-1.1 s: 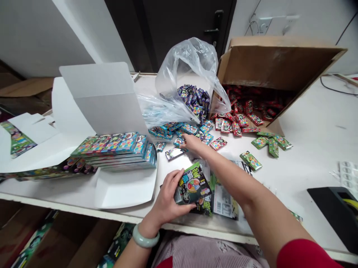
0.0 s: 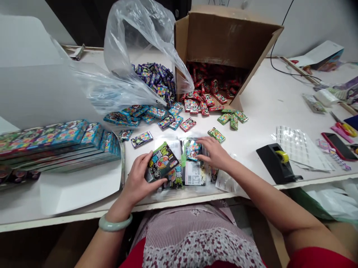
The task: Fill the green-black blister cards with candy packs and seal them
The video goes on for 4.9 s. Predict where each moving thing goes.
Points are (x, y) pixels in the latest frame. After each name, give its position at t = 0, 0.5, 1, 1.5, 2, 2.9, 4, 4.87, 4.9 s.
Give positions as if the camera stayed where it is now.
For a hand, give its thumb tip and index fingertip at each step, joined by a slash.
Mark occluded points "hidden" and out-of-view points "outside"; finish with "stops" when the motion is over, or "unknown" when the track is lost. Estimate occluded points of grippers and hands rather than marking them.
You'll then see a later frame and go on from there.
green-black blister card: (162, 162) (168, 164) (176, 165) (170, 170) (177, 195) (172, 197) (182, 185) (178, 191) (178, 191)
blue candy pack: (194, 150) (201, 138) (191, 158) (178, 154) hidden hidden hidden hidden hidden
left hand: (164, 177)/(154, 151) (167, 179)/(162, 152) (174, 184)/(169, 154) (173, 176)/(164, 152) (167, 175)/(165, 168) (166, 173)/(168, 175) (170, 164)/(170, 163) (172, 167)/(173, 167) (172, 167)/(173, 167)
right hand: (194, 160)/(193, 146) (204, 154)/(198, 132) (198, 172)/(182, 154) (185, 162)/(183, 148) (188, 168)/(189, 168) (182, 171)/(186, 174) (238, 153)/(237, 153) (179, 164)/(182, 166) (178, 164)/(181, 166)

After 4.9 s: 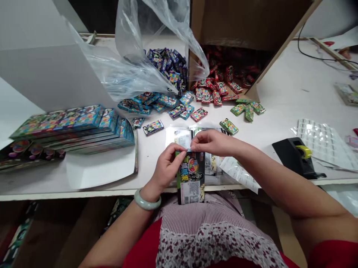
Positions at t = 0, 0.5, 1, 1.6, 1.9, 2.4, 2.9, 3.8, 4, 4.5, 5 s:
green-black blister card: (191, 176) (187, 176) (125, 151) (42, 119) stops
green-black blister card: hidden hidden (181, 158) (181, 158) (183, 155) (172, 147) (184, 149) (176, 154) (188, 135) (183, 156) (185, 145)
left hand: (185, 153)/(186, 153) (187, 161)/(184, 150) unknown
right hand: (191, 150)/(194, 153) (187, 152)/(190, 151) (186, 142)/(187, 142) (180, 149)/(176, 131) (180, 147)/(176, 133) (187, 127)/(184, 125) (190, 144)/(188, 142) (196, 152)/(188, 149) (199, 132)/(200, 138) (198, 138)/(194, 127) (195, 142)/(198, 144)

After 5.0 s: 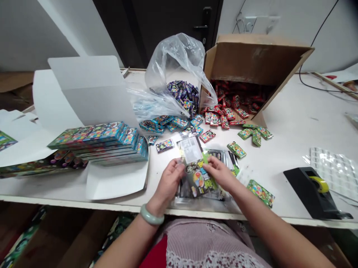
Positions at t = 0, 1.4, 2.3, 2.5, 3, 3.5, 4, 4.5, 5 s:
green-black blister card: (196, 165) (185, 154) (200, 187) (199, 192) (203, 196) (206, 203) (204, 204) (202, 206) (204, 208)
left hand: (180, 162)/(180, 158) (175, 147)/(174, 141) (192, 165)/(189, 158) (190, 169)/(187, 161) (191, 175)/(188, 160) (195, 169)/(196, 166) (199, 171)/(196, 168) (197, 174)/(195, 177) (201, 174)/(200, 177)
right hand: (205, 163)/(207, 166) (189, 161)/(187, 146) (203, 194)/(202, 184) (206, 201)/(213, 198) (213, 180)/(214, 163) (218, 172)/(219, 169) (211, 173)/(213, 173) (212, 174)/(212, 177) (215, 177)/(215, 180)

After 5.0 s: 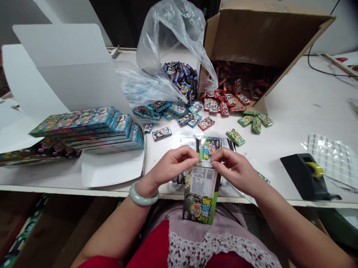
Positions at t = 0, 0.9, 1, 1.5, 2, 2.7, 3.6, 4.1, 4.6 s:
green-black blister card: (201, 194) (201, 192) (202, 192) (201, 185) (204, 185) (202, 191) (203, 187) (186, 150) hidden
left hand: (199, 161)/(198, 164) (192, 170)/(196, 166) (194, 169)/(196, 167) (189, 158)/(188, 157) (195, 159)/(192, 157) (198, 162)/(197, 162) (199, 160)/(198, 154) (170, 145)/(165, 140) unknown
right hand: (213, 164)/(213, 167) (214, 170)/(214, 169) (214, 169)/(214, 169) (253, 151)/(248, 148) (256, 157)/(255, 159) (205, 158)/(209, 162) (197, 157)/(198, 159) (235, 141)/(239, 132) (243, 138)/(244, 134)

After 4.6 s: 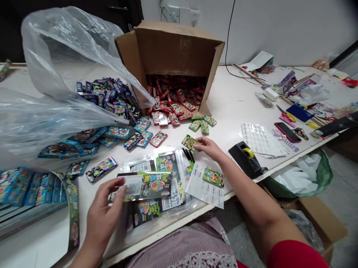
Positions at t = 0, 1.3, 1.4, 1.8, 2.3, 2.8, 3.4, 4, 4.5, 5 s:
green-black blister card: hidden (155, 186) (154, 182) (147, 189) (144, 191) (136, 189) (133, 186) (141, 190) (126, 195) (122, 197)
green candy pack: (191, 143) (181, 162) (181, 164) (171, 181) (166, 179) hidden hidden hidden hidden hidden
red candy pack: (158, 138) (158, 138) (158, 138) (158, 138) (158, 138) (157, 140) (166, 148) (164, 173) hidden hidden
purple candy pack: (133, 141) (133, 141) (133, 141) (133, 141) (133, 141) (133, 141) (133, 141) (133, 141) (133, 141) (143, 142)
right hand: (193, 147)/(194, 143) (183, 174)/(180, 156) (183, 175)/(179, 159) (179, 192)/(163, 179) (166, 198)/(154, 173) (166, 144)/(159, 141) (163, 150)/(165, 136) (159, 177)/(157, 166) (138, 151)/(136, 148) (139, 143)/(140, 141)

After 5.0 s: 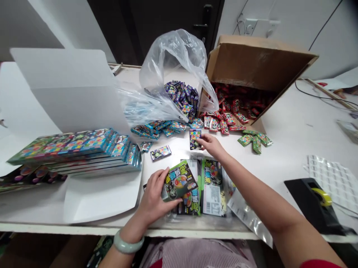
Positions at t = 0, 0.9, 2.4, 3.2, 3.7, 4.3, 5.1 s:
green-black blister card: (179, 181) (192, 185) (182, 176) (191, 181) (199, 184) (208, 223) (207, 225)
purple candy pack: (195, 139) (211, 177) hidden hidden hidden hidden hidden
blue candy pack: (196, 139) (202, 144) (198, 140) (225, 160) (217, 178) hidden hidden
left hand: (178, 196)/(169, 168) (189, 201)/(186, 172) (183, 190)/(173, 163) (189, 194)/(185, 166) (193, 199)/(189, 171) (199, 207)/(186, 175) (197, 191)/(197, 185)
right hand: (197, 140)/(196, 138) (216, 180)/(212, 168) (199, 144)/(198, 138) (227, 164)/(228, 147) (217, 177)/(215, 167) (220, 189)/(223, 178) (218, 192)/(217, 186)

